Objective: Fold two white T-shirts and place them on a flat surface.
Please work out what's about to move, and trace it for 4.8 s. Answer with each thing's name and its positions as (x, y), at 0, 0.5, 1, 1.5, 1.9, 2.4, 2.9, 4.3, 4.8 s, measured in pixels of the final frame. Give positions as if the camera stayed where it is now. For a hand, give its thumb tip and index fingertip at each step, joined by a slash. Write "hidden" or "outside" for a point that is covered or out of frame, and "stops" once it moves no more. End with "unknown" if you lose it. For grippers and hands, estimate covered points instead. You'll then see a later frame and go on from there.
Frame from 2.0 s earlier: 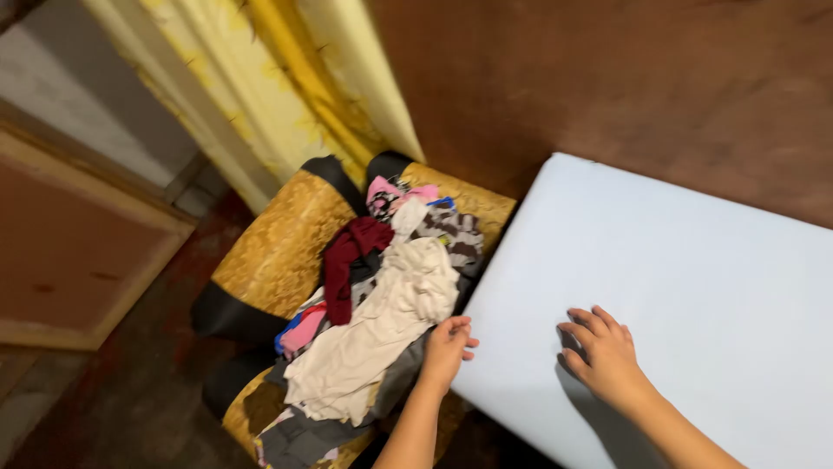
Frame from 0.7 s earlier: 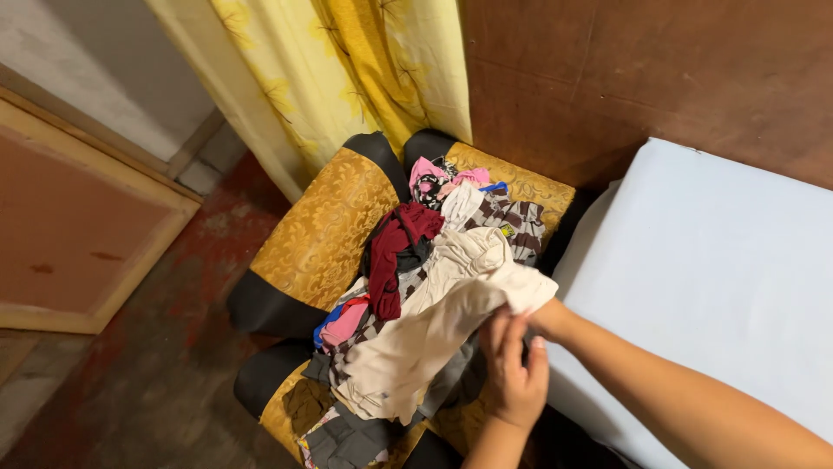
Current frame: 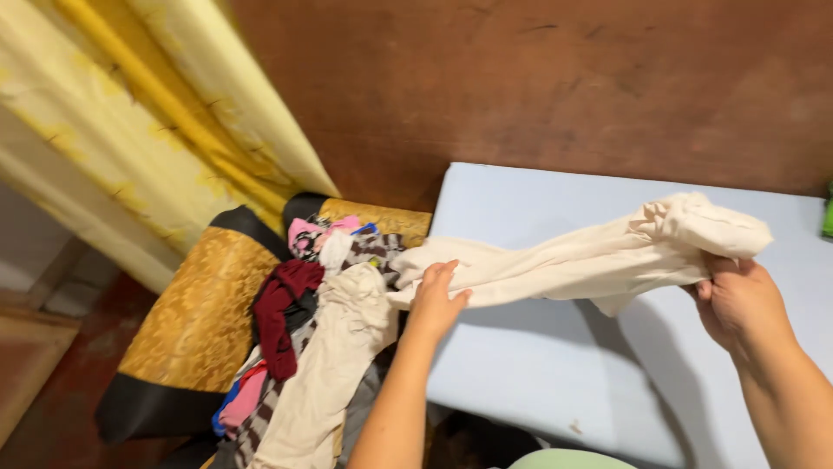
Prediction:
white T-shirt with dog print: (586, 263) (665, 349) (590, 315) (613, 324) (607, 324) (644, 345) (677, 322) (626, 338) (577, 335)
left hand: (469, 288)/(460, 264) (547, 260)/(545, 267) (754, 392)/(729, 353) (721, 368)/(721, 370) (678, 355)/(680, 350) (613, 350)/(625, 328) (557, 284)/(558, 280) (624, 381)/(621, 362) (584, 373)/(570, 361)
right hand: (707, 243)/(695, 245) outside (746, 343)/(746, 325) (739, 333)/(720, 323) (730, 313)/(715, 301) outside outside (756, 311)/(734, 297) (634, 358)/(646, 335)

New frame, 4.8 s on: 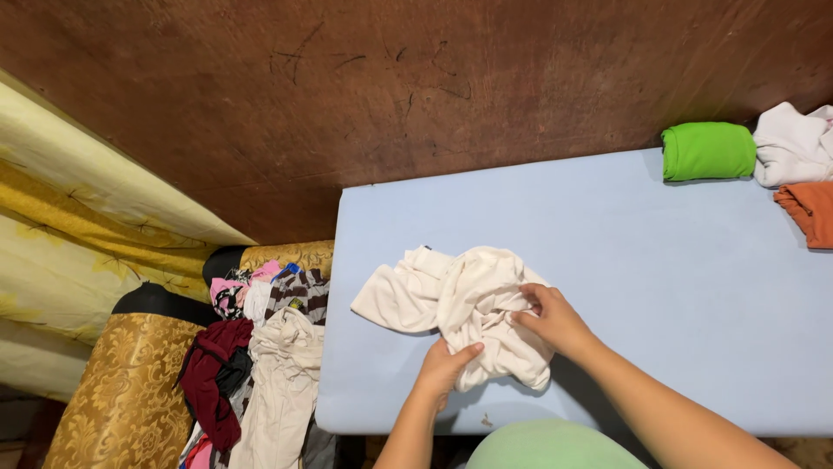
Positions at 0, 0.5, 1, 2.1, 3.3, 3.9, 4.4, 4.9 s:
white T-shirt with dog print: (475, 306) (474, 306) (583, 347) (557, 333) (548, 313) (519, 265) stops
left hand: (473, 341)/(468, 333) (412, 291)/(439, 278) (587, 316)/(601, 313) (431, 364)/(412, 378) (457, 312)/(463, 293) (391, 216)/(367, 201) (455, 285)/(463, 287) (401, 263)/(411, 281)
right hand: (514, 315)/(522, 290) (573, 275)/(574, 275) (517, 294)/(499, 293) (642, 276)/(645, 263) (586, 238)/(540, 250) (617, 171)/(628, 160) (565, 284)/(560, 290) (647, 244)/(644, 254)

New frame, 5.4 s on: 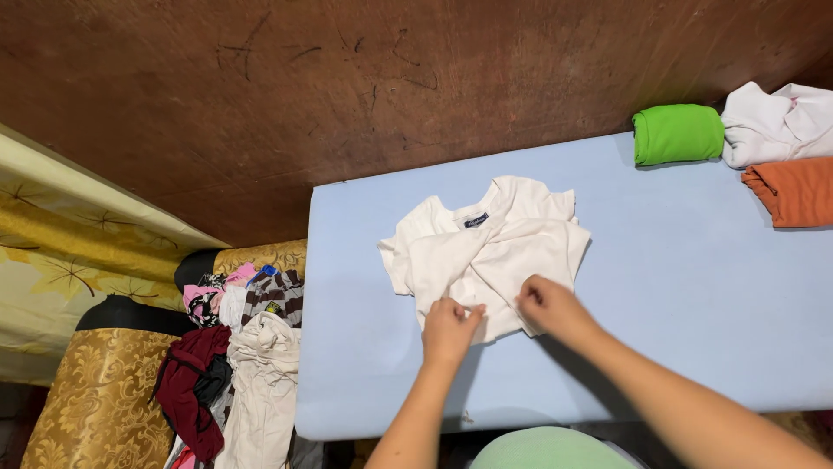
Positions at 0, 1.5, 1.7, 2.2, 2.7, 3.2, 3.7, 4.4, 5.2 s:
white T-shirt with dog print: (484, 258) (497, 290) (517, 301) (516, 306) (503, 329) (507, 329) (490, 320) (456, 285) (457, 286)
left hand: (480, 306)/(462, 314) (413, 379)/(405, 364) (426, 402)/(427, 375) (417, 388)/(424, 382) (358, 423)/(366, 407) (389, 310)/(390, 308) (348, 238)/(354, 237) (389, 277)/(393, 259) (479, 411)/(491, 397)
right hand: (519, 301)/(526, 302) (582, 310)/(581, 301) (700, 301)/(698, 293) (633, 385)/(638, 360) (652, 417)/(665, 418) (618, 283)/(610, 283) (611, 199)/(611, 200) (531, 251)/(526, 260) (579, 366)/(579, 335)

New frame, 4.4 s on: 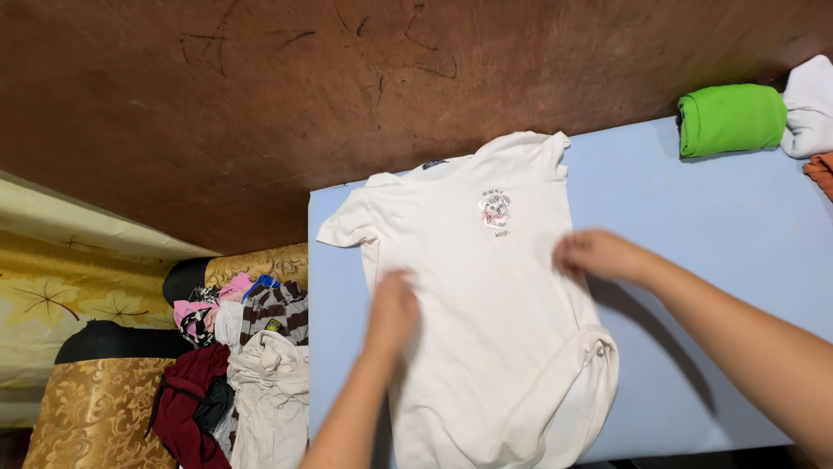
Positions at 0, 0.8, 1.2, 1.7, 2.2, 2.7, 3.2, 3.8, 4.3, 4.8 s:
left hand: (405, 294)/(408, 274) (520, 445)/(533, 430) (490, 373)/(489, 372) (513, 418)/(508, 411) (514, 430)/(502, 404) (508, 416)/(503, 416) (459, 453)/(456, 437) outside/(434, 429) (414, 459)/(417, 429) outside/(389, 442)
right hand: (562, 257)/(556, 266) (630, 389)/(626, 352) (633, 333)/(641, 314) (551, 391)/(545, 368) (558, 376)/(554, 369) (547, 393)/(555, 362) (666, 357)/(669, 346) (665, 352)/(655, 337) (654, 368)/(647, 348) (686, 383)/(671, 359)

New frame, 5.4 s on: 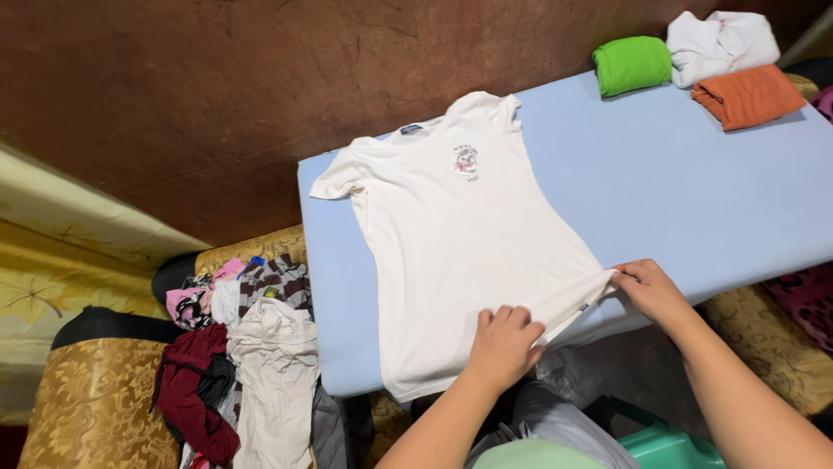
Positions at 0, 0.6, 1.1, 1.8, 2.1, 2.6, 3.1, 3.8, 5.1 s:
white T-shirt with dog print: (456, 248) (450, 238) (455, 242) (467, 246) (463, 241) (468, 259) (460, 250) (450, 232) (437, 215)
left hand: (538, 350)/(540, 332) (549, 316)/(548, 314) (553, 328)/(548, 330) (384, 357)/(364, 353) (388, 361)/(383, 370) (387, 380)/(375, 363) (349, 220)/(338, 229) (337, 189)/(332, 190) (357, 191)/(356, 201)
right hand: (614, 275)/(611, 270) (554, 317)/(564, 269) (611, 309)/(622, 266) (608, 301)/(617, 300) (638, 289)/(646, 282) (626, 295)/(631, 289) (515, 165)/(525, 151) (494, 133)/(495, 128) (360, 142)/(349, 172)

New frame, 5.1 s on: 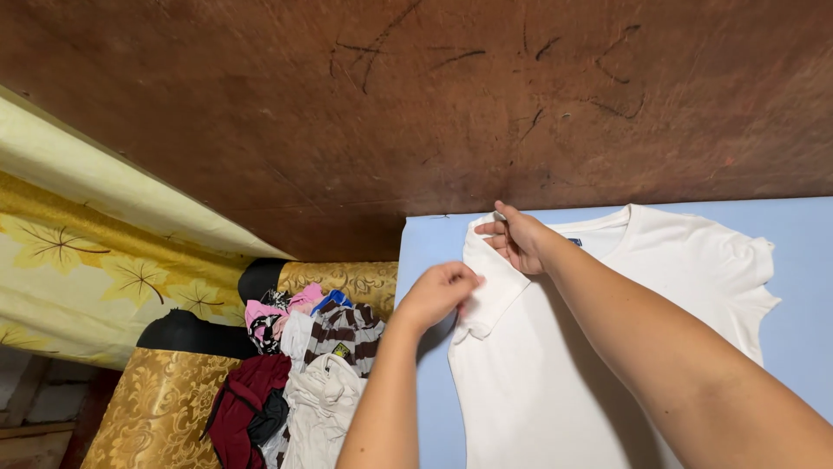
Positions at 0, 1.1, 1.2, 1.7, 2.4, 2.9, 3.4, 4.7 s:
left hand: (482, 283)/(476, 290) (660, 249)/(679, 230) (655, 256)/(687, 229) (651, 262)/(690, 230) (639, 222)/(649, 220) (660, 273)/(656, 239) (646, 274)/(642, 233) (480, 247)/(478, 239)
right hand: (497, 204)/(472, 234) (756, 258)/(752, 260) (756, 256)/(756, 255) (745, 255)/(730, 244) (719, 276)/(717, 263) (698, 330)/(690, 305) (652, 269)/(646, 240) (668, 237)/(670, 228)

